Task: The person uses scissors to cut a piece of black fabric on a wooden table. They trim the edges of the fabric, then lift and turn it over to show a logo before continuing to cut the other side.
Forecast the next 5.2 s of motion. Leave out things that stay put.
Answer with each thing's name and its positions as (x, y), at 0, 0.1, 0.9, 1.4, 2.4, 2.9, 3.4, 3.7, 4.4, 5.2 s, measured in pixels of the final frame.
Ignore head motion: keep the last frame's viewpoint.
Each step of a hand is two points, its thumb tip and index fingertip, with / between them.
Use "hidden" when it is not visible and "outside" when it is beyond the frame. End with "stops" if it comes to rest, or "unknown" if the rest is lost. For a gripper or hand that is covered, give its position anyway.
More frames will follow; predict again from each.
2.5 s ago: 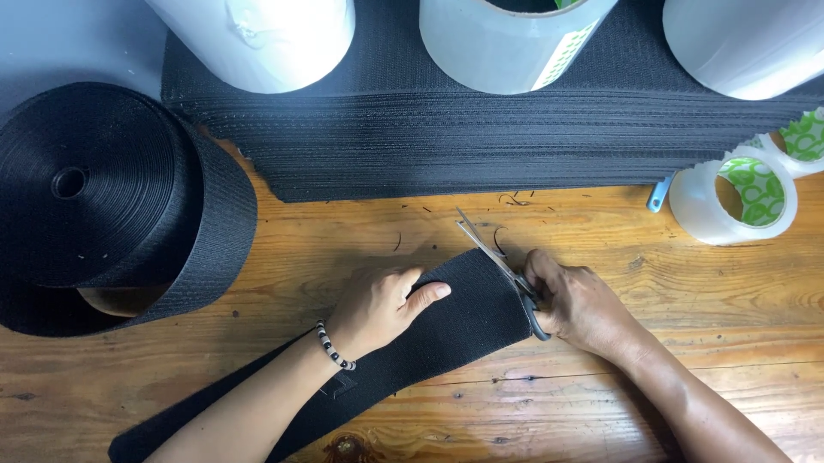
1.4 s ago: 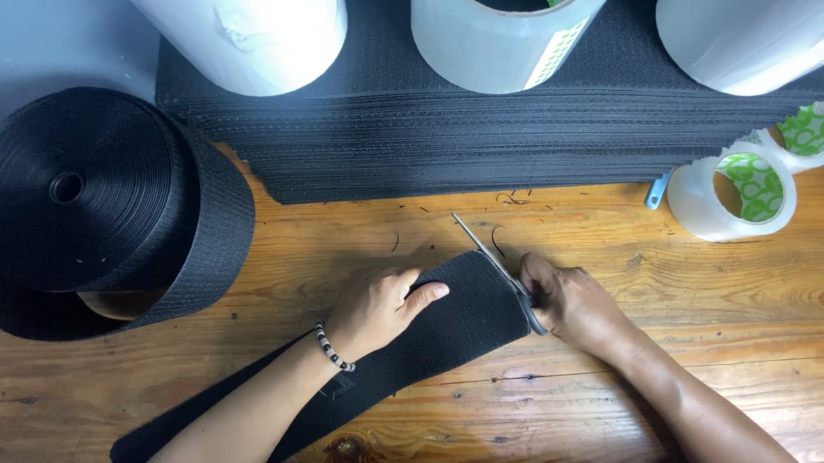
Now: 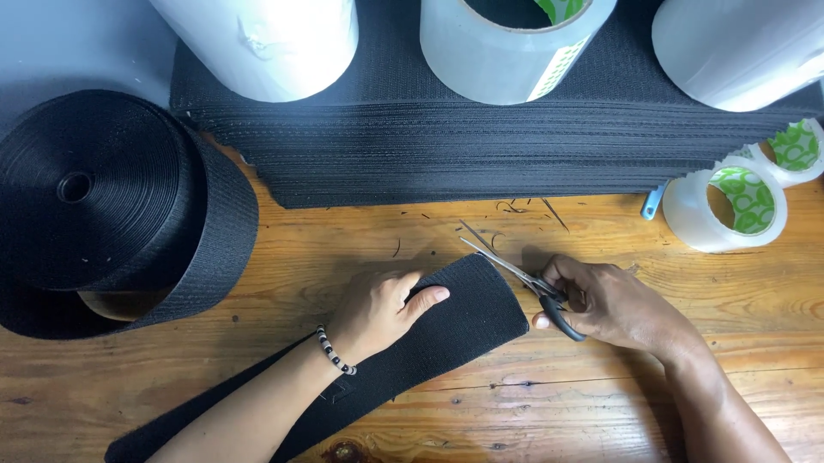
left hand: (444, 295)/(403, 303) (443, 294)/(404, 303) (445, 294)/(410, 301) (445, 294)/(409, 302) (445, 294)/(409, 303) (445, 295)/(407, 303) (445, 292)/(427, 286) (445, 293)/(416, 297) stops
right hand: (537, 322)/(552, 296) (536, 323)/(553, 297) (538, 320)/(552, 297) (534, 321)/(554, 295) (536, 321)/(552, 291) (534, 318)/(549, 291) (535, 316)/(549, 281) (538, 313)/(547, 276) (538, 311)/(547, 282) (542, 313)/(561, 301)

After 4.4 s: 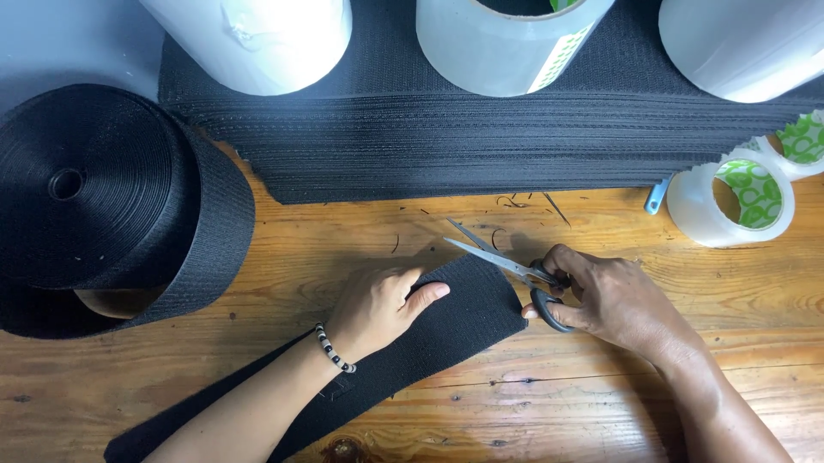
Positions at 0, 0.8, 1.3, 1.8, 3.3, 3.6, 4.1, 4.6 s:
black-handled scissors: (524, 271) (538, 273) (534, 277) (530, 281) (537, 284) (532, 287) (530, 291) (523, 290)
right hand: (539, 308)/(548, 278) (542, 310)/(562, 298) (545, 320)/(563, 289) (536, 326)/(552, 294) (542, 332)/(559, 303) (536, 334)/(556, 306) (534, 336)/(552, 315) (525, 332)/(558, 312)

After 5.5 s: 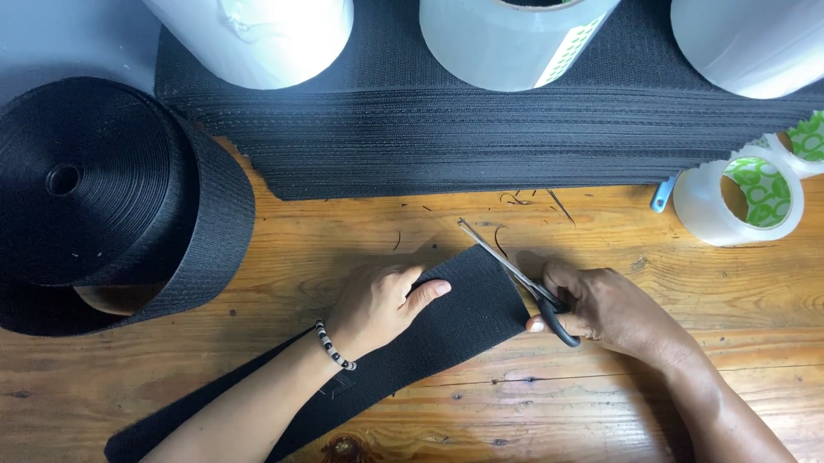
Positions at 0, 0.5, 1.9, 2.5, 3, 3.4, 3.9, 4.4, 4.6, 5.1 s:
right hand: (529, 329)/(567, 307) (530, 329)/(561, 306) (531, 329)/(565, 308) (535, 325)/(564, 305) (534, 330)/(568, 302) (538, 329)/(566, 300) (540, 326)/(570, 294) (547, 329)/(578, 294) (550, 330)/(584, 295) (553, 323)/(587, 290)

